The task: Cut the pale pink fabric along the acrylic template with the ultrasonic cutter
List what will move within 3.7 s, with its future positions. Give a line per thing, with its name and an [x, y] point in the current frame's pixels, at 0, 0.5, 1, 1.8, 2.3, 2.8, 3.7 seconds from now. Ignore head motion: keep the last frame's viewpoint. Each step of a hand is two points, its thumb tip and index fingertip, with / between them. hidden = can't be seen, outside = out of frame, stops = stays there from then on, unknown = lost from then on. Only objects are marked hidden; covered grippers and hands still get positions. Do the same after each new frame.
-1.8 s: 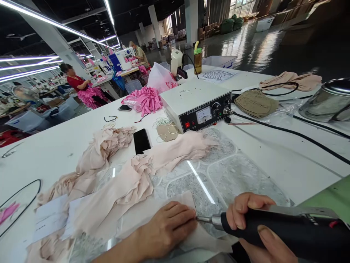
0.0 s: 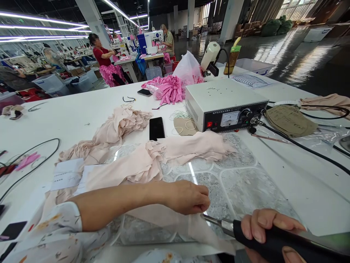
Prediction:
black-handled ultrasonic cutter: [282, 245] [294, 249] [315, 261] [305, 255] [297, 248] [302, 255] [306, 249]
pale pink fabric piece: [172, 221] [178, 222] [180, 222] [179, 221] [178, 221] [179, 223] [180, 215]
left hand: [199, 209]/[198, 213] [200, 211]/[200, 212] [200, 207]/[200, 212] [200, 208]/[201, 213] [200, 209]/[202, 214] [199, 209]/[202, 213] [188, 234]/[198, 226]
right hand: [288, 240]/[279, 230] [292, 241]/[283, 232] [306, 250]/[290, 237] [300, 252]/[289, 238] [291, 243]/[286, 236] [302, 251]/[294, 242] [268, 222]/[268, 213]

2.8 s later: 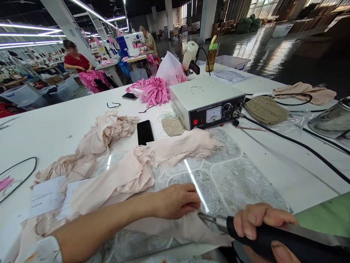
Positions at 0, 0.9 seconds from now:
black-handled ultrasonic cutter: [282, 240] [286, 233]
pale pink fabric piece: [175, 227] [174, 219]
left hand: [194, 209]/[196, 213] [184, 237]/[193, 227]
right hand: [282, 236]/[275, 229] [252, 213]/[251, 204]

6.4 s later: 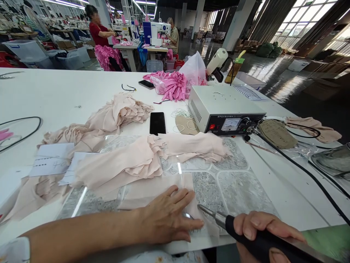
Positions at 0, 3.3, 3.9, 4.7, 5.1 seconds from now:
pale pink fabric piece: [160, 194] [149, 222] [144, 214] [152, 206] [150, 209]
left hand: [193, 241]/[203, 222] [151, 202]/[155, 206] [152, 209]/[165, 196] [167, 207]/[174, 186] [158, 218]/[169, 198]

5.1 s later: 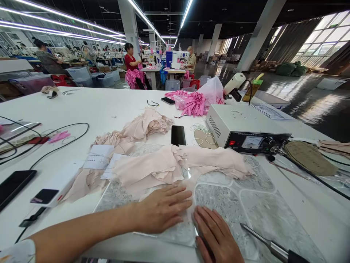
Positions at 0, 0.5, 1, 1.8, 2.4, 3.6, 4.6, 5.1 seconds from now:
pale pink fabric piece: [175, 212] [176, 211] [174, 211] [171, 211] [166, 215] [151, 160] [148, 165] [147, 166]
left hand: [184, 221]/[193, 204] [167, 230]/[179, 211] [163, 229]/[173, 212] [144, 217]/[153, 206] [140, 206]/[144, 209] [126, 164]/[126, 170] [124, 169]/[121, 173] [157, 169]/[167, 155]
right hand: [201, 233]/[193, 215] [200, 225]/[194, 203] [203, 223]/[194, 204] [215, 243]/[202, 227] [205, 204]/[200, 190] [183, 132]/[185, 131] [169, 140]/[172, 139] [189, 166]/[186, 157]

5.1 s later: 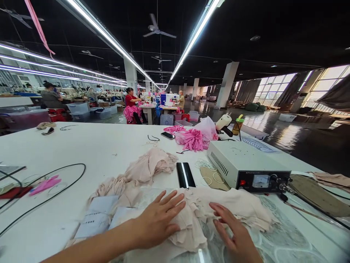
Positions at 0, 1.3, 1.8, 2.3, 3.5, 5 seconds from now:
pale pink fabric piece: [232, 205] [246, 212] [245, 209] [268, 231] outside outside
left hand: [175, 228]/[185, 205] [216, 212]/[213, 202] [217, 207]/[214, 199] [229, 230]/[228, 229] outside outside

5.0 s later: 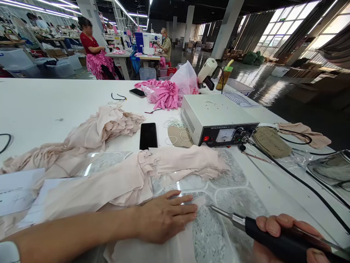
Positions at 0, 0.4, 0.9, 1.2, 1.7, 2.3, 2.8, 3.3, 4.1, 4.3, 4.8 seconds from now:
black-handled ultrasonic cutter: [284, 243] [278, 236] [273, 232] [270, 230] [266, 228] [264, 221] [264, 222] [270, 230] [263, 230] [263, 231] [256, 232]
pale pink fabric piece: [159, 240] [159, 238] [159, 238] [159, 238] [159, 239] [159, 240] [159, 240] [158, 241] [155, 246] stops
left hand: [186, 228]/[198, 220] [186, 228]/[198, 219] [187, 231]/[195, 216] [187, 231]/[195, 216] [187, 232]/[194, 217] [186, 232]/[194, 217] [186, 232]/[194, 217] [185, 232]/[194, 220] [184, 234]/[190, 225] stops
right hand: [310, 245]/[295, 230] [295, 236]/[287, 222] [293, 233]/[284, 219] [289, 231]/[281, 219] [274, 226]/[279, 221] [269, 218]/[271, 211] [266, 216]/[270, 214] [277, 227]/[277, 221] [271, 228]/[274, 221] [270, 227]/[275, 221] [260, 225]/[260, 219]

